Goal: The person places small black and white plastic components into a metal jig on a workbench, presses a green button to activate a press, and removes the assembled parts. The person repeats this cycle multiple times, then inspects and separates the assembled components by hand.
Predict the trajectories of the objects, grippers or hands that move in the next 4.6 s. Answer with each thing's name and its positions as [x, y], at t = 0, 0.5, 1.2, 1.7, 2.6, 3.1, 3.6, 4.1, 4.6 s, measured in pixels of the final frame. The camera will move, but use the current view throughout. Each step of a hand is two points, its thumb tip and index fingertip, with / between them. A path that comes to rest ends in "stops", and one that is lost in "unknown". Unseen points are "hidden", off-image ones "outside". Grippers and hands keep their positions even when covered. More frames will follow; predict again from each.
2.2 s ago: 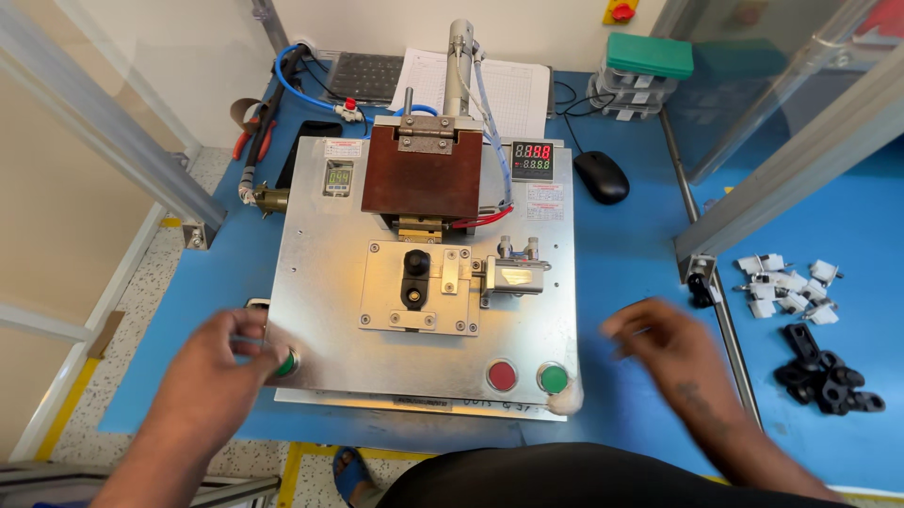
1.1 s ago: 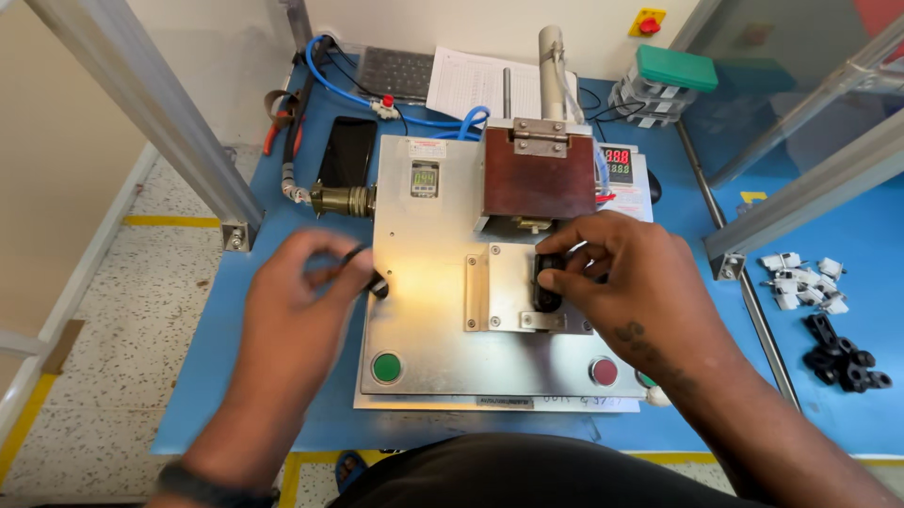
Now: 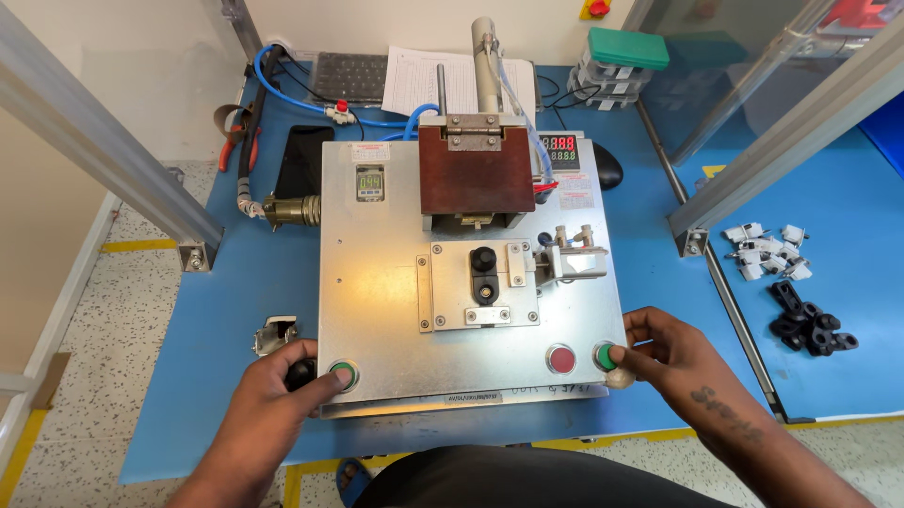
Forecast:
black rubber-covered switch assembly: [299, 374] [305, 373] [314, 369] [323, 349] [307, 372] [270, 373] [287, 330] [381, 303] [353, 276]
black rubber-covered switch assembly: [484, 275] [484, 275] [490, 273] [489, 276] [479, 280] [479, 280] [479, 280] [481, 274] [475, 252]
left hand: [353, 365]/[351, 366] [360, 371]/[350, 366] [322, 367]/[341, 357] [321, 353]/[326, 351] [352, 371]/[341, 367] [329, 379]/[309, 370] [368, 322]/[336, 297] [477, 288]/[455, 255] [456, 239]/[441, 219]
right hand: [602, 346]/[610, 342] [597, 338]/[613, 326] [488, 256]/[491, 243] [488, 259]/[491, 248] [594, 331]/[617, 316] [594, 358]/[603, 357] [567, 396]/[558, 364] [555, 395]/[564, 377] [550, 396]/[572, 379]

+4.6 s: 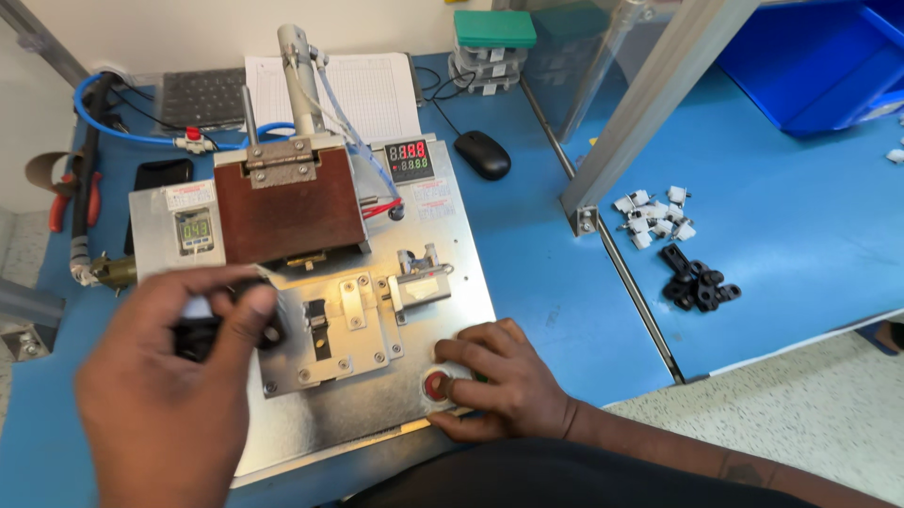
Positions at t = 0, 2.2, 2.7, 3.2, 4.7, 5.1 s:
black oval rubber cover: hidden hidden hidden hidden [662, 280] [638, 300]
right hand: [438, 417]/[455, 396] [456, 384]/[454, 331] [451, 468]/[455, 407] [603, 474]/[600, 452] [677, 228]/[689, 227] [666, 237]/[675, 222]

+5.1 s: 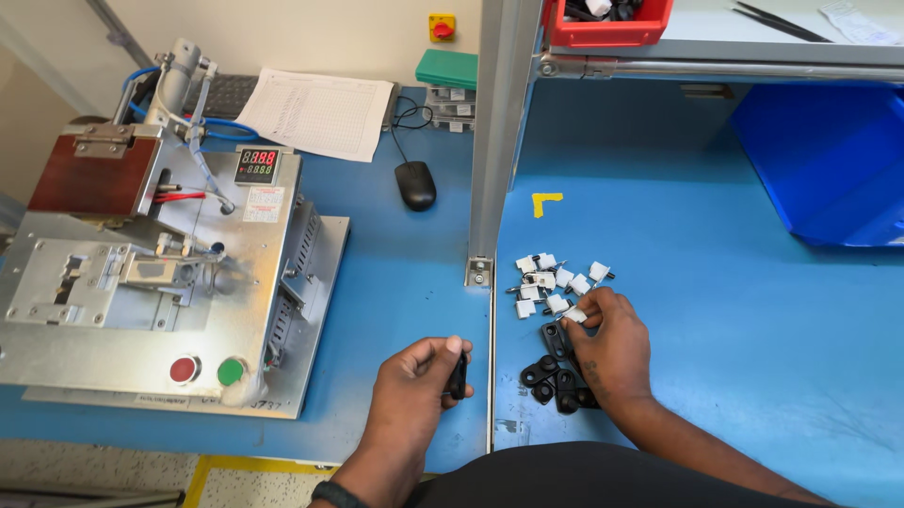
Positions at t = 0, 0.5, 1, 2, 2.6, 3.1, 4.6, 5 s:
black oval rubber cover: [458, 374] [464, 351] [476, 353] [570, 331] [746, 382] outside outside outside
white plastic plunger switch: [575, 315] [580, 341] [570, 366] [630, 327] [786, 400] outside outside outside
left hand: [459, 341]/[474, 356] [476, 341]/[481, 337] [493, 352]/[495, 349] [574, 347]/[574, 328] [731, 346]/[705, 358] [903, 300]/[861, 255] [869, 226]/[814, 199] outside/[871, 236]
right hand: [566, 320]/[581, 307] [586, 326]/[593, 322] [571, 374]/[585, 350] [624, 347]/[632, 317] [738, 405]/[750, 372] outside/[860, 274] outside/[840, 208] [890, 279]/[790, 231]

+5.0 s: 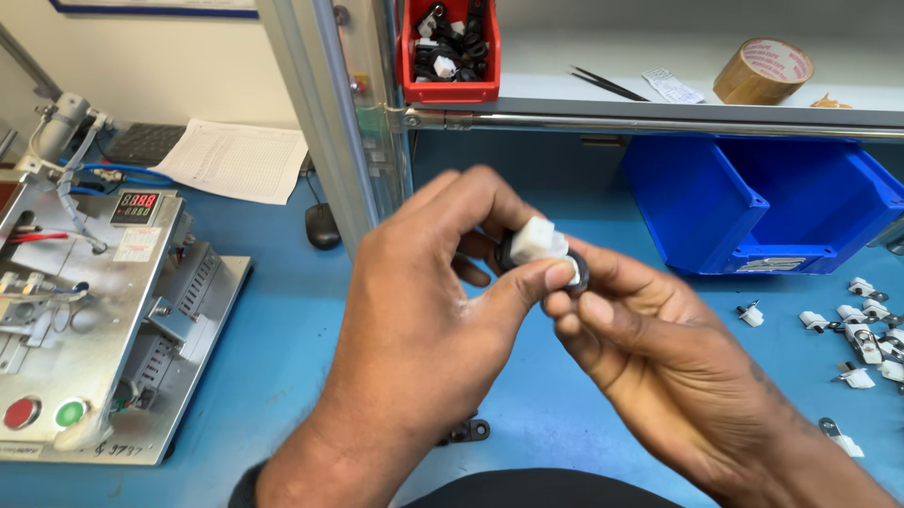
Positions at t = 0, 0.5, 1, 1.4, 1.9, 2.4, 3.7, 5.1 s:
black oval rubber cover: [544, 262] [545, 283] [513, 330] [398, 291] [263, 359] [257, 318] stops
white plastic plunger switch: [538, 243] [537, 296] [507, 358] [398, 308] [283, 350] [265, 321] stops
black oval rubber cover: hidden hidden hidden hidden [426, 406] [429, 402] [344, 247] [335, 294]
white plastic plunger switch: hidden hidden hidden hidden [483, 304] [537, 354] [329, 255] [276, 369]
left hand: [562, 270]/[527, 251] [567, 308]/[519, 293] [498, 311]/[510, 320] [375, 278]/[394, 278] [276, 358]/[272, 353] [424, 407]/[413, 390] [310, 285]/[324, 222] [251, 312]/[244, 314]
right hand: [599, 291]/[552, 254] [583, 290]/[552, 251] [540, 320]/[533, 326] [422, 317]/[415, 295] [475, 303]/[482, 292] [519, 360]/[520, 348] [335, 270]/[350, 257] [327, 301]/[343, 250]

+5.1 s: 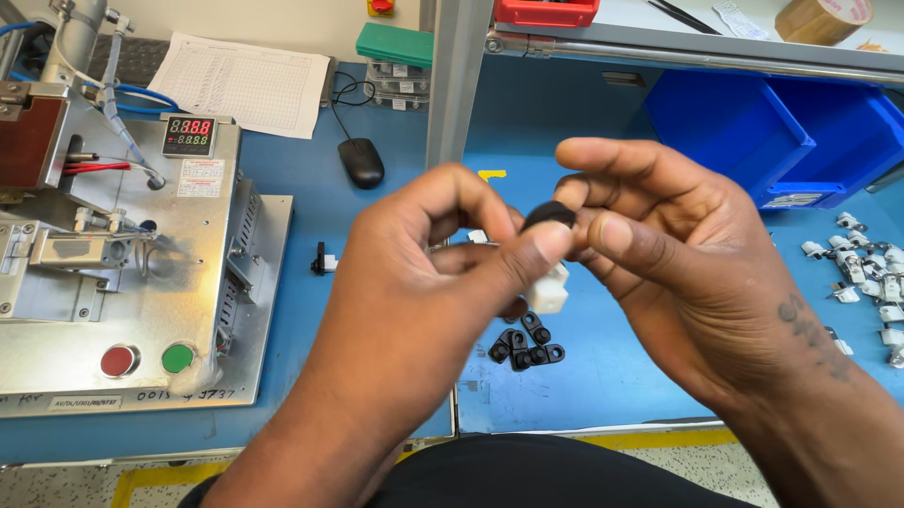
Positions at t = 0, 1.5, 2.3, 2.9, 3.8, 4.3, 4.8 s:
black oval rubber cover: [548, 222] [331, 293] stops
black oval rubber cover: hidden [507, 305] [496, 290] [479, 204] [455, 221] [454, 233] [434, 189]
white plastic plunger switch: hidden [526, 258] [531, 279] [511, 197] [442, 216] [442, 217] [430, 171]
left hand: [565, 232]/[523, 237] [410, 310]/[397, 294] [527, 282]/[515, 272] [487, 228]/[485, 184] [444, 246]/[466, 175] [440, 238]/[469, 194] [442, 198]/[437, 189]
right hand: [601, 224]/[568, 176] [528, 264]/[530, 253] [534, 294]/[528, 273] [525, 199]/[512, 190] [452, 216]/[463, 214] [476, 203]/[468, 231] [483, 189]/[445, 188]

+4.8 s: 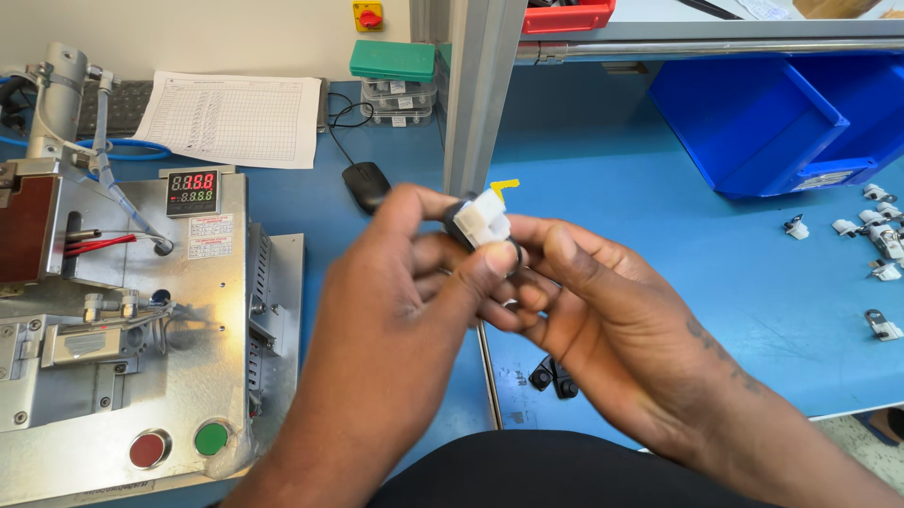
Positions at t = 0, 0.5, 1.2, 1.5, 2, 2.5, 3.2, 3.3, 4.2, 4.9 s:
black oval rubber cover: [477, 230] [476, 229] [540, 264] [524, 266] [494, 221] [407, 352] [408, 354] [408, 354] [408, 354] hidden
white plastic plunger switch: [483, 220] [497, 220] [522, 303] [511, 303] [498, 252] [431, 347] [412, 341] [412, 341] [412, 341] hidden
black oval rubber cover: hidden hidden hidden hidden hidden hidden [541, 378] [541, 381] [540, 353] [530, 298]
white plastic plunger switch: hidden hidden hidden hidden hidden hidden [591, 306] [600, 311] [574, 346] [565, 280]
left hand: [504, 251]/[490, 238] [559, 254]/[497, 220] [525, 240]/[544, 249] [511, 243]/[527, 257] [478, 211]/[487, 205] [411, 340]/[416, 332] [535, 384]/[548, 373] [535, 383]/[544, 374] [529, 349]/[525, 341] [546, 294]/[551, 267]
right hand: [550, 238]/[496, 233] [572, 257]/[522, 221] [564, 243]/[567, 242] [568, 244]/[550, 247] [540, 261]/[526, 237] [514, 308]/[513, 294] [582, 314]/[581, 314] [589, 317]/[585, 319] [571, 358]/[575, 344] [564, 296]/[563, 277]

